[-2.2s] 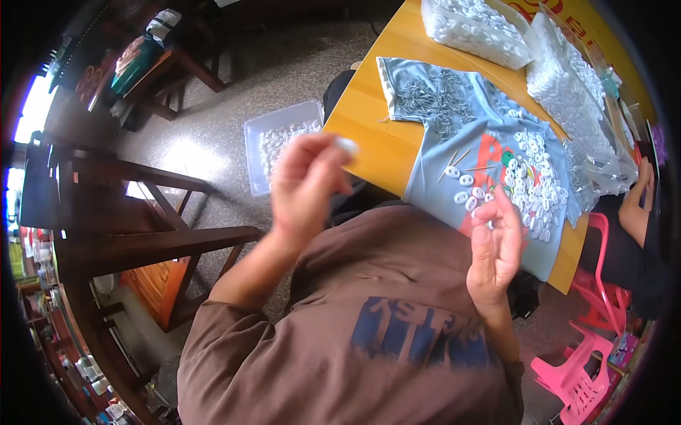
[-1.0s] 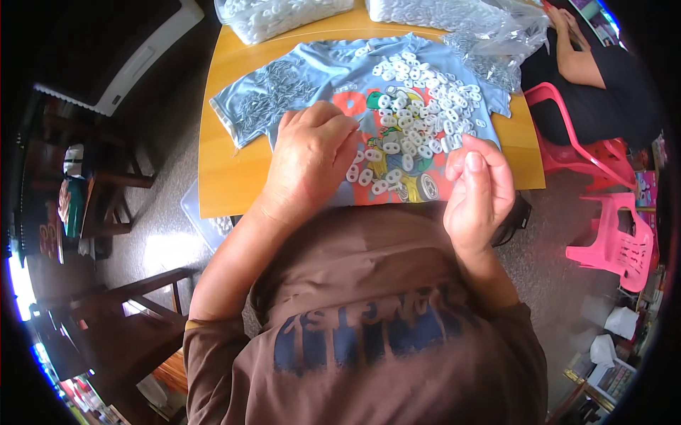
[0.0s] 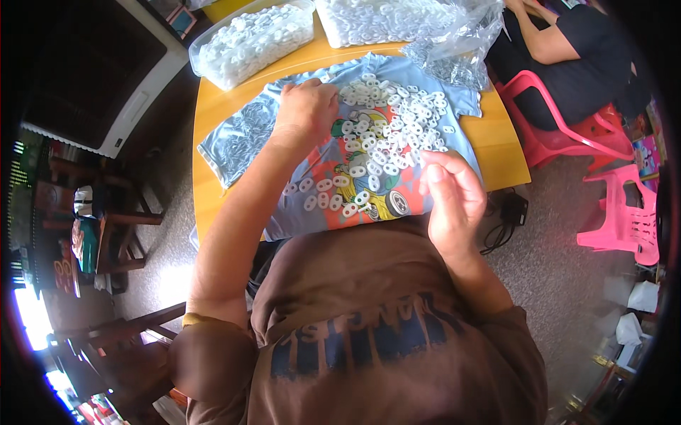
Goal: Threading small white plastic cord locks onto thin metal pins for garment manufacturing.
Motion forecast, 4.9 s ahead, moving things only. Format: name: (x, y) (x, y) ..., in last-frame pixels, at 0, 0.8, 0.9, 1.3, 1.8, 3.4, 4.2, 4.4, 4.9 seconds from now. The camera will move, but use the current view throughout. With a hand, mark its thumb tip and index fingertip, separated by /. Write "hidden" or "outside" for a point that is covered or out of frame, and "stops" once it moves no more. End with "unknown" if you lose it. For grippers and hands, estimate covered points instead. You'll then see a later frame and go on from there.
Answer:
white cord lock insert: hidden (342, 235) (338, 232) (260, 204) hidden hidden hidden hidden hidden
left hand: (333, 99)/(331, 99) (333, 245)/(341, 226) (334, 241)/(337, 222) (258, 212)/(258, 195) (265, 211)/(268, 192) (263, 217)/(267, 200) unknown
right hand: (430, 171)/(422, 156) (355, 233)/(339, 212) (351, 230)/(338, 209) (320, 211)/(305, 203) (280, 150)/(280, 145) (286, 144)/(287, 141) (284, 146)/(286, 142) (287, 144)/(286, 139) (281, 151)/(285, 146)

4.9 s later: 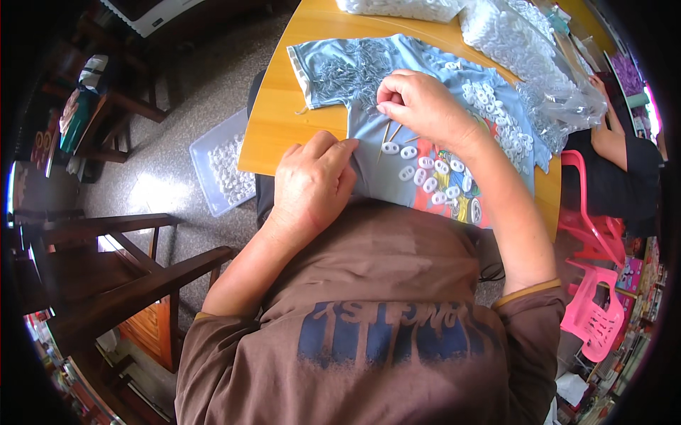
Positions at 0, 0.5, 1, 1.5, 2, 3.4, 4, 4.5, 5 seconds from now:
white cord lock insert: hidden hidden (412, 220) (410, 225) (415, 232) (384, 197) (381, 196) (393, 207) (398, 211)
white oval cord lock shell: (409, 152) (409, 152) (409, 152) (409, 152) (409, 152) (407, 153) (423, 198) (424, 214) (424, 216)
small metal spring: hidden hidden (421, 230) (416, 230) hidden hidden (391, 200) (405, 211) (410, 215)
left hand: (338, 163)/(353, 146) (338, 158)/(352, 146) (399, 225)/(409, 210) (396, 232)/(406, 219) (400, 235)/(406, 225) (374, 197)/(378, 188) (369, 192)/(376, 185) (380, 205)/(389, 191) (387, 212)/(394, 198)
right hand: (383, 104)/(389, 101) (396, 109)/(403, 107) (429, 230)/(441, 215) (421, 231)/(433, 216) (427, 237)/(433, 230) (416, 157)/(419, 148) (431, 200)/(419, 188) (434, 216)/(421, 198) (432, 218)/(421, 197)

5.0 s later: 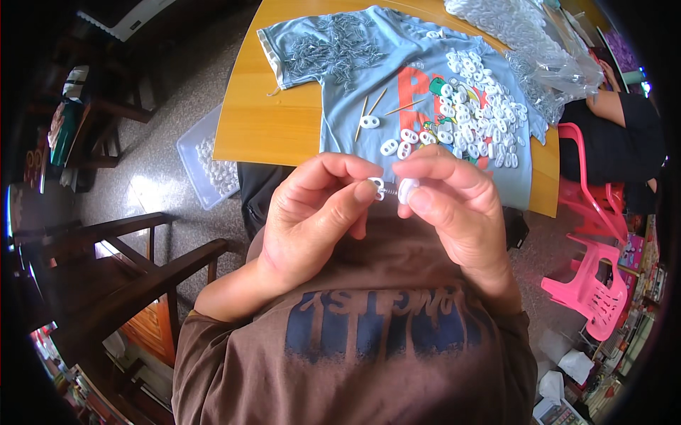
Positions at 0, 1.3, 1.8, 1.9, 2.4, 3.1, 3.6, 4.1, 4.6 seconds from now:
white cord lock insert: (377, 188) (388, 196) (398, 200) (402, 206) (403, 216) (407, 214) (399, 205) (186, 146) hidden
white oval cord lock shell: (406, 191) (398, 187) (403, 191) (405, 197) (406, 209) (407, 212) (395, 201) (186, 144) hidden
left hand: (365, 190)/(373, 174) (378, 199)/(386, 171) (381, 214)/(394, 168) (384, 222)/(397, 175) (386, 229)/(392, 195) (398, 226)/(396, 208) (384, 218)/(385, 193) (182, 156)/(181, 144) (233, 124)/(236, 107)
right hand: (416, 193)/(401, 170) (396, 205)/(398, 160) (397, 211)/(400, 159) (397, 215)/(399, 163) (402, 227)/(396, 177) (416, 217)/(400, 184) (402, 208)/(385, 168) (416, 181)/(415, 146) (449, 181)/(447, 157)

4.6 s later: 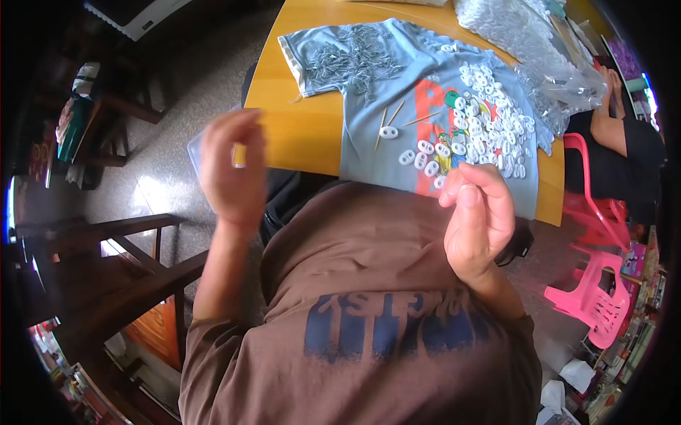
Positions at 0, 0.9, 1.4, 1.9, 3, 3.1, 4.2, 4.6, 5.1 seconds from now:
white oval cord lock shell: (388, 132) (428, 161) (441, 181) (453, 171) (423, 102) (423, 105) hidden hidden hidden
small metal spring: hidden hidden hidden hidden hidden hidden (479, 225) (468, 217) (465, 210)
left hand: (252, 130)/(256, 114) (411, 171)/(411, 162) (422, 193)/(427, 180) (386, 79)/(388, 71) (409, 94)/(407, 86) (415, 98)/(414, 90) (472, 150)/(471, 148) (486, 134)/(488, 126) (474, 132)/(476, 126)
right hand: (463, 190)/(461, 167) (439, 178)/(443, 151) (442, 187)/(448, 171) (454, 178)/(457, 161) (432, 108)/(431, 96) (434, 110)/(432, 98) (491, 213)/(478, 209) (479, 222)/(468, 220) (476, 215)/(465, 213)

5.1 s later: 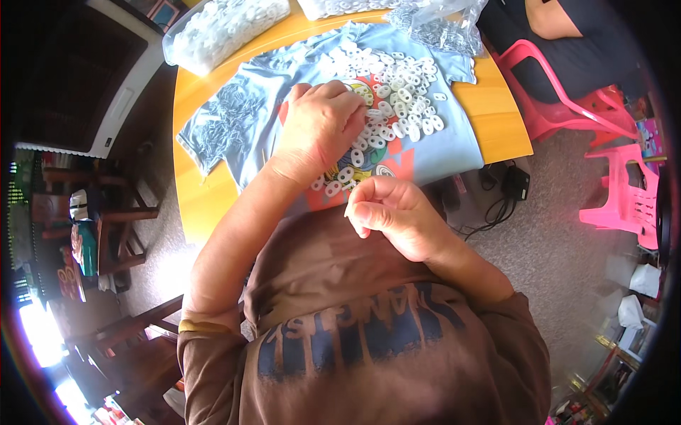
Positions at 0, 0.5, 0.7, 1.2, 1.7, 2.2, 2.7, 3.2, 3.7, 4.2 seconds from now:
small metal spring: (347, 210) (344, 213) (339, 220) (335, 219) (337, 218) (342, 217) (344, 217) (314, 233) (317, 233) (317, 228)
white cord lock insert: hidden hidden hidden hidden hidden hidden (318, 228) (312, 242) (312, 239) (313, 233)
left hand: (361, 116)/(361, 108) (357, 111)/(354, 104) (349, 118)/(350, 107) (355, 138)/(361, 128) (366, 133)/(367, 121) (364, 125)/(359, 120) (304, 229)/(310, 211) (304, 248)/(293, 232) (304, 245)/(297, 231) (308, 242)/(304, 231)
right hand: (359, 210)/(352, 211) (356, 213)/(350, 215) (347, 221)/(345, 224) (344, 219)/(342, 222) (347, 217)/(343, 222) (353, 215)/(348, 219) (355, 207)/(347, 203) (322, 227)/(320, 224) (323, 228)/(321, 226) (323, 229)/(325, 227)

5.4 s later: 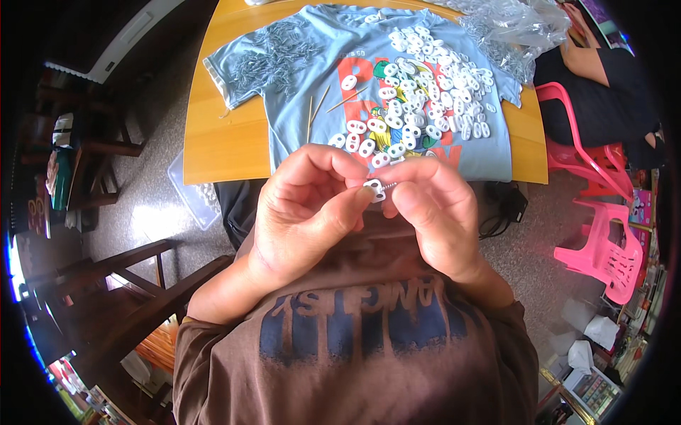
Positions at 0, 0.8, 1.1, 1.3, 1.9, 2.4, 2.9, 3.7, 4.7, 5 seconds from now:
white oval cord lock shell: (349, 82) (349, 82) (349, 82) (349, 82) (349, 82) (349, 82) (349, 82) (349, 82) (358, 93) (377, 153)
small metal spring: (389, 186) hidden hidden hidden hidden hidden hidden hidden (320, 153) (339, 171)
white cord lock insert: (375, 190) (383, 175) (379, 171) (363, 166) (327, 146) (325, 160) (330, 159) (325, 143) (310, 158) (323, 176)
left hand: (363, 198)/(356, 176) (371, 174)/(376, 172) (371, 181)/(371, 175) (357, 174)/(355, 171) (312, 150)/(315, 149) (318, 166)/(315, 167) (318, 162)/(318, 161) (312, 151)/(317, 151) (298, 159)/(304, 158) (308, 180)/(309, 172)
right hand: (400, 192)/(387, 179) (402, 171)/(392, 169) (394, 168)/(387, 171) (380, 162)/(373, 168) (565, 365)/(550, 372) outside outside (472, 321)/(439, 310) (359, 87)/(363, 82) (385, 147)/(370, 134)

